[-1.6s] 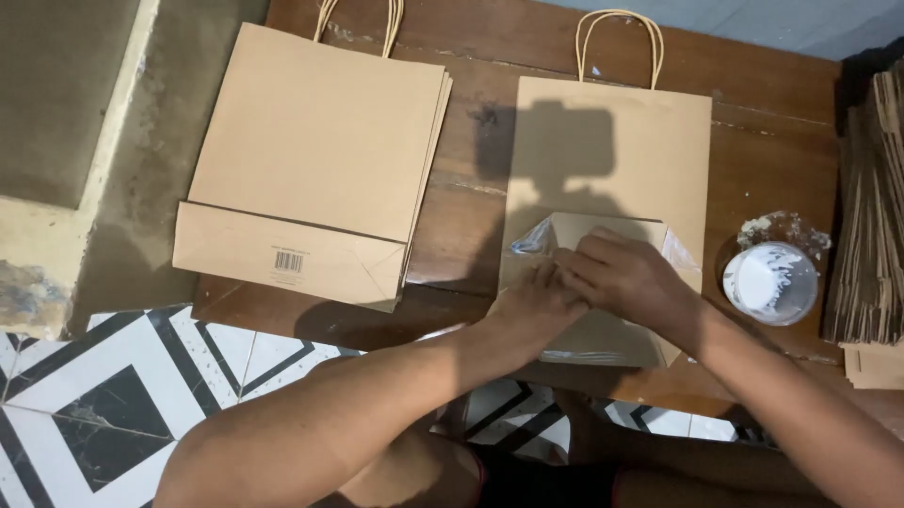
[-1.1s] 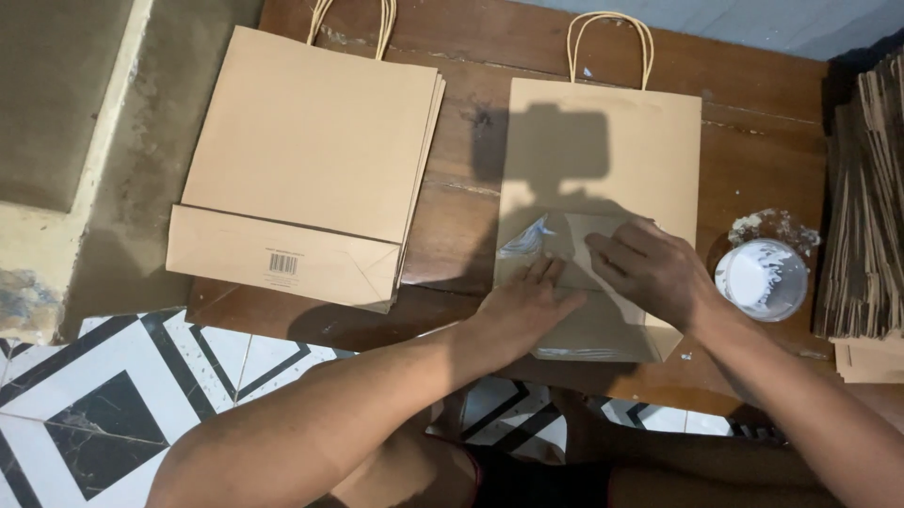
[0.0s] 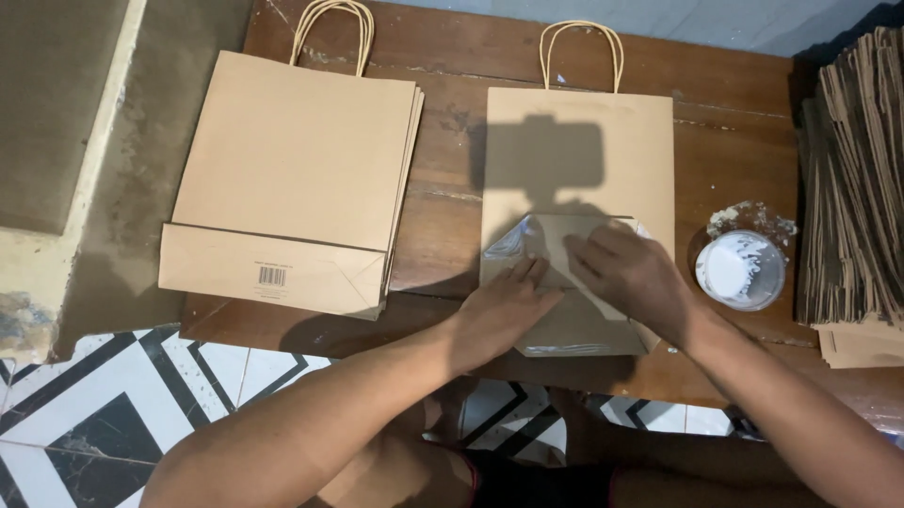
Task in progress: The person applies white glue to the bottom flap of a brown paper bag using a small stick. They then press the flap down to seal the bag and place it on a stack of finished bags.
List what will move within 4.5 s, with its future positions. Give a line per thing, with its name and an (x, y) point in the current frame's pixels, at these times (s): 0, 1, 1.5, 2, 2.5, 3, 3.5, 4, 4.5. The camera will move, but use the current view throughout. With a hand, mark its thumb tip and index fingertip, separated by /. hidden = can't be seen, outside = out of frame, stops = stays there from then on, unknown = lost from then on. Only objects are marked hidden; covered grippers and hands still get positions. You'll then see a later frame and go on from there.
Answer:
thin wooden glue stick: (554, 237) (788, 261) (777, 283) (779, 297) stops
left hand: (516, 318)/(561, 293) (495, 282)/(570, 244) (477, 258)/(511, 201) (479, 281)/(496, 232) (482, 281)/(493, 261) (504, 286)/(526, 278) (530, 297)/(539, 280) (526, 290)/(546, 268) (500, 296)/(513, 276)
right hand: (573, 255)/(575, 251) (840, 280)/(831, 269) (792, 304)/(813, 283) (660, 305)/(684, 242) (643, 324)/(643, 277) (645, 313)/(629, 289) (546, 271)/(550, 262) (567, 297)/(556, 250) (569, 299)/(559, 249)

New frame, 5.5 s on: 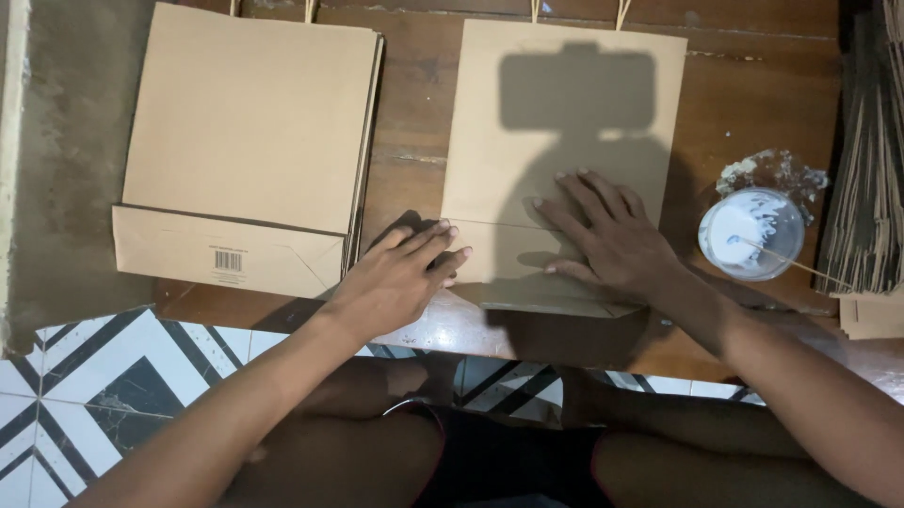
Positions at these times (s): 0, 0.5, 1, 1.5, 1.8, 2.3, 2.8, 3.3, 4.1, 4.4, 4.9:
left hand: (453, 281)/(458, 261) (458, 274)/(453, 246) (462, 277)/(462, 267) (494, 278)/(482, 245) (487, 244)/(483, 239) (489, 261)/(479, 244) (476, 252)/(484, 244) (483, 265)/(477, 247) (479, 259)/(487, 244) (484, 265)/(483, 247) (481, 253)/(483, 248)

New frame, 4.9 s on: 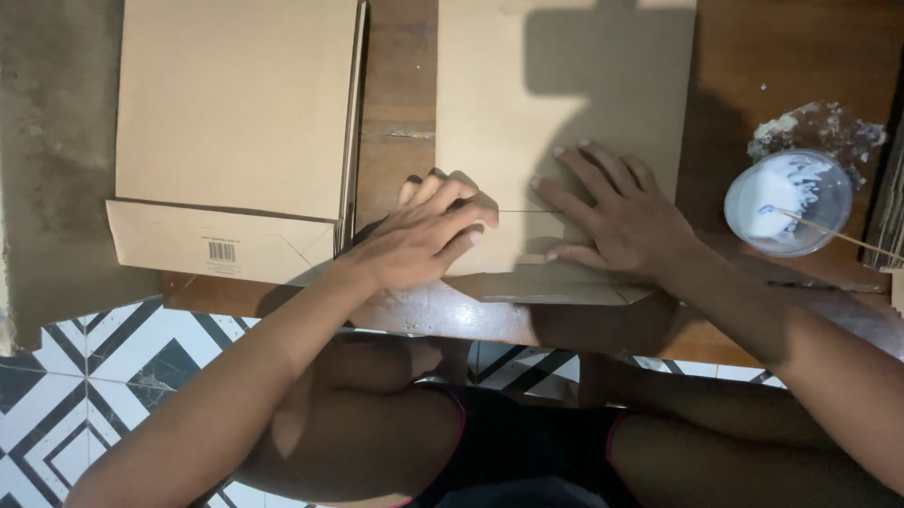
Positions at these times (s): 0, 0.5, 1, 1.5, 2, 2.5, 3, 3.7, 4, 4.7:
brown paper bag with open bottom flaps: (559, 144) (560, 144) (559, 148) (559, 145) (558, 151) (555, 150) (549, 145) (551, 152) (555, 160) (565, 168)
left hand: (481, 235)/(485, 229) (485, 241)/(485, 234) (485, 246)/(485, 227) (481, 245)/(486, 223) (496, 254)/(488, 229) (498, 258)/(486, 228) (454, 227)/(478, 220) (481, 266)/(474, 231) (485, 257)/(471, 238) (498, 268)/(535, 247)
right hand: (549, 258)/(540, 188) (551, 261)/(543, 187) (548, 262)/(540, 192) (549, 260)/(541, 190) (583, 199)/(561, 152) (539, 258)/(537, 194) (556, 225)/(535, 189) (551, 247)/(532, 193) (560, 234)/(539, 191) (847, 250)/(884, 218)

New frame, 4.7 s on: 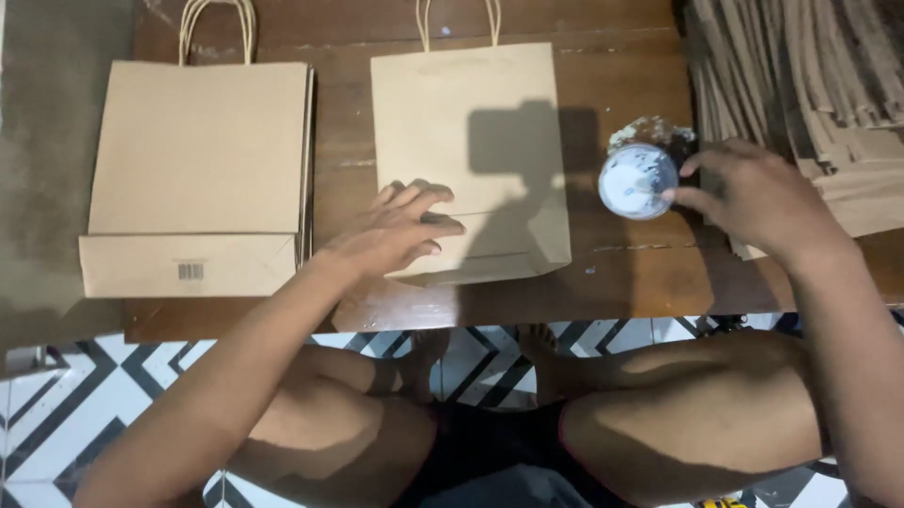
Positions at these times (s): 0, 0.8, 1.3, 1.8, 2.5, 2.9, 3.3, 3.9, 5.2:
thin wooden glue stick: (675, 195) (670, 199) (663, 178) (650, 163) (594, 179) (527, 225) (570, 238) (528, 229) (605, 253)
left hand: (435, 256)/(463, 236) (391, 241)/(445, 237) (419, 250)/(444, 231) (388, 277)/(429, 205) (377, 264)/(451, 204) (400, 289)/(457, 210) (406, 288)/(455, 209) (389, 277)/(456, 209) (503, 276)/(524, 222)
right hand: (668, 198)/(687, 177) (669, 224)/(678, 196) (668, 183)/(665, 168) (659, 153)/(652, 147) (618, 147)/(609, 154) (533, 197)/(528, 204) (578, 212)/(570, 225) (555, 218)/(535, 217) (624, 256)/(615, 246)

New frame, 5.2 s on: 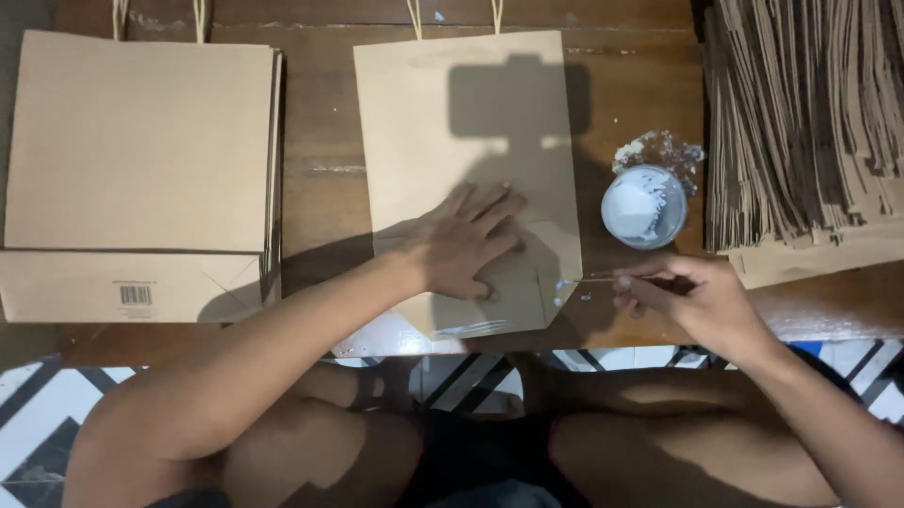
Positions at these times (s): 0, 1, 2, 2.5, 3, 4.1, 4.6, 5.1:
thin wooden glue stick: (602, 279) (591, 313) (594, 307) (592, 318) (613, 290) (597, 302) (596, 297) (583, 298)
right hand: (625, 293)/(615, 280) (603, 330)/(602, 320) (606, 319)/(604, 317) (603, 334)/(594, 331) (629, 302)/(623, 299) (614, 319)/(609, 315) (619, 317)/(610, 305) (613, 314)/(597, 302)

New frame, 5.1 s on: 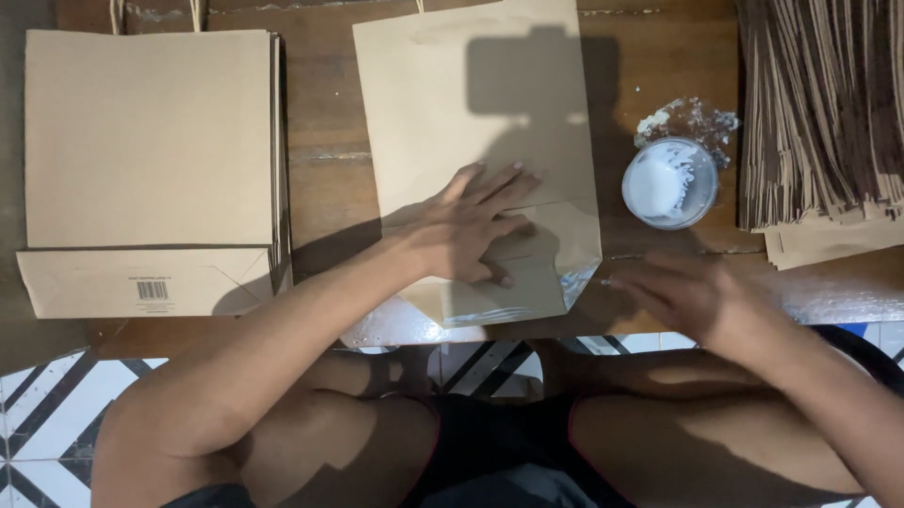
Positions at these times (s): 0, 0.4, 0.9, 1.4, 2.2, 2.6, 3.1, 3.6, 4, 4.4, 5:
thin wooden glue stick: (606, 281) (604, 271) (606, 275) (609, 264) (586, 300) (585, 291) (705, 191) (699, 205) (577, 293) (572, 286) (553, 289)
left hand: (512, 287)/(531, 226) (511, 290)/(528, 224) (509, 289)/(528, 226) (507, 287)/(522, 233) (514, 284)/(530, 229) (515, 284)/(533, 229) (514, 287)/(528, 226) (499, 292)/(529, 227) stops
right hand: (638, 298)/(621, 286) (629, 284)/(610, 269) (618, 293)/(609, 286) (627, 280)/(622, 277) (598, 306)/(600, 310) (599, 293)/(592, 290) (721, 203)/(719, 185) (727, 203)/(721, 202) (597, 286)/(590, 283) (584, 282)/(587, 280) (557, 293)/(559, 292)

